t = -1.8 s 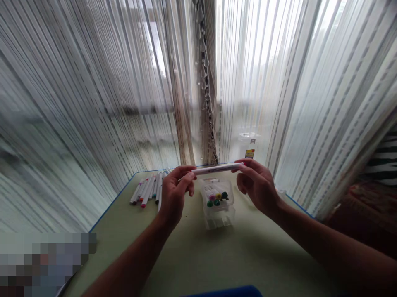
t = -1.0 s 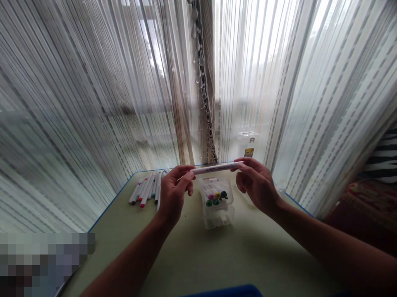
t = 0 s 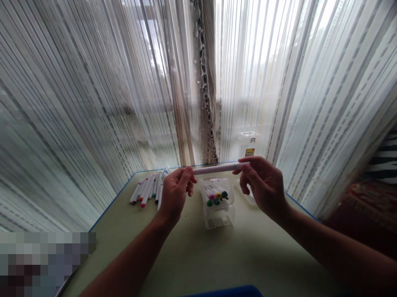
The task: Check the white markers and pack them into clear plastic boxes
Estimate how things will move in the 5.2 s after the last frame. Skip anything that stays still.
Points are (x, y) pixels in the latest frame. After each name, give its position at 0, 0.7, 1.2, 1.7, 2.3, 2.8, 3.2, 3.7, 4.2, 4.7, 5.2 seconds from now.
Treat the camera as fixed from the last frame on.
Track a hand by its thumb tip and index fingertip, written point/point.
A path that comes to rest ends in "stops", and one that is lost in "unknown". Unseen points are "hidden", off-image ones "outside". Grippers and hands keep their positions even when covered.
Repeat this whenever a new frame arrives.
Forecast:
white marker with pink-red end: (220, 168) (253, 180) (252, 184) (219, 190) (214, 191) (215, 189) (214, 192) (214, 189) stops
left hand: (194, 167)/(194, 179) (193, 170)/(198, 178) (197, 174)/(200, 180) (198, 174)/(201, 181) (197, 175)/(202, 181) (198, 174)/(203, 181) (198, 175)/(202, 181) (198, 175)/(203, 181) (199, 178)/(202, 182) (200, 176)/(206, 175) (208, 180)/(208, 174)
right hand: (243, 165)/(240, 164) (291, 168)/(281, 170) (251, 182)/(254, 185) (221, 196)/(220, 192) (217, 198)/(216, 191) (215, 196)/(213, 189) (216, 194)/(213, 191) (217, 194)/(214, 192) (235, 169)/(232, 170) (231, 171)/(218, 176) (225, 178)/(213, 181)

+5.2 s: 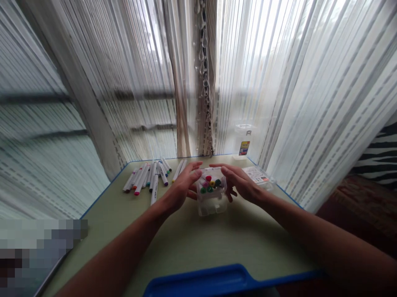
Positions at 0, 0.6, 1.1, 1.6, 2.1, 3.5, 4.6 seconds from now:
white marker with pink-red end: (208, 177) (205, 177) (197, 169) (201, 172) (211, 156) (207, 155) (196, 168)
clear plastic marker box with hinged lid: (212, 187) (209, 188) (201, 179) (204, 182) (213, 166) (208, 164) (205, 176)
left hand: (203, 170)/(203, 165) (200, 166)/(203, 168) (192, 161)/(200, 164) (196, 161)/(204, 165) (189, 158)/(190, 156) (180, 153)/(181, 157) (187, 155)/(185, 165)
right hand: (219, 168)/(208, 172) (219, 169)/(209, 171) (218, 193)/(208, 164) (211, 190)/(208, 167) (215, 175)/(221, 163) (211, 183)/(213, 169) (208, 192)/(207, 167)

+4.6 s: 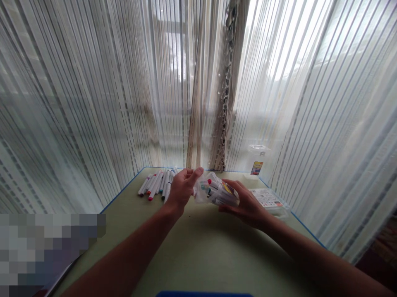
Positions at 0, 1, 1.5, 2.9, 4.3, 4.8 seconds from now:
clear plastic marker box with hinged lid: (218, 191) (222, 188) (218, 197) (219, 216) (222, 210) (223, 210)
left hand: (205, 168)/(200, 177) (218, 184)/(207, 168) (204, 179)/(202, 168) (214, 190)/(213, 176) (228, 205)/(220, 187) (230, 216)/(223, 189)
right hand: (219, 208)/(220, 182) (217, 202)/(226, 182) (226, 203)/(225, 187) (233, 219)/(225, 189) (233, 214)/(237, 177) (233, 213)/(237, 177)

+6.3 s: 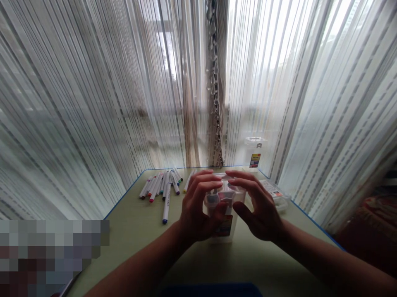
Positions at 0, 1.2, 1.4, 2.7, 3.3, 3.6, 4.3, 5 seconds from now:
left hand: (225, 206)/(225, 187) (224, 210)/(222, 184) (224, 211)/(221, 182) (231, 215)/(223, 184) (231, 214)/(222, 183) (232, 215)/(222, 184) stops

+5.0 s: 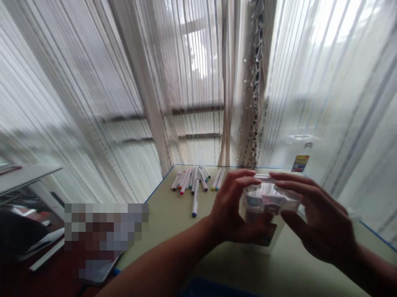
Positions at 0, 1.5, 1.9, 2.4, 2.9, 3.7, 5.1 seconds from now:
clear plastic marker box with hinged lid: (265, 215) (274, 213) (270, 212) (268, 213) (268, 212) (268, 215) (270, 210)
left hand: (276, 225)/(266, 187) (270, 204)/(277, 193) (269, 208)/(267, 188) (263, 207)/(266, 186) (270, 211)/(271, 186) (266, 207)/(273, 188) (270, 199)/(269, 186)
right hand: (278, 210)/(277, 188) (279, 206)/(276, 187) (274, 212)/(280, 181) (273, 211)/(274, 182) (273, 213)/(271, 182) (288, 210)/(273, 185) (279, 198)/(276, 181)

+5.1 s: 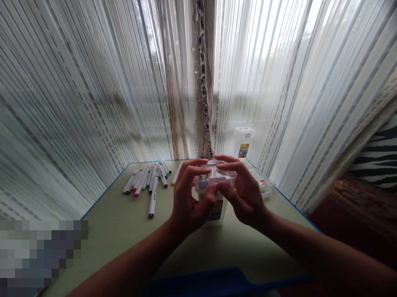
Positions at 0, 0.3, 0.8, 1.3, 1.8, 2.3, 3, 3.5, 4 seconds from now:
clear plastic marker box with hinged lid: (213, 196) (213, 194) (204, 191) (217, 223) (218, 224) (214, 216) (202, 188) (209, 166) (204, 162)
left hand: (214, 186)/(212, 175) (213, 183)/(212, 170) (195, 167)/(192, 155) (211, 175)/(206, 176) (214, 177)/(207, 180) (206, 172)/(199, 177) (181, 157)/(180, 155) (208, 178)/(205, 172) (204, 176)/(197, 167)
right hand: (220, 185)/(218, 170) (216, 185)/(218, 160) (202, 197)/(205, 167) (216, 176)/(208, 176) (211, 180)/(209, 183) (212, 182)/(207, 175) (207, 187)/(201, 180) (216, 168)/(209, 162) (204, 190)/(208, 165)

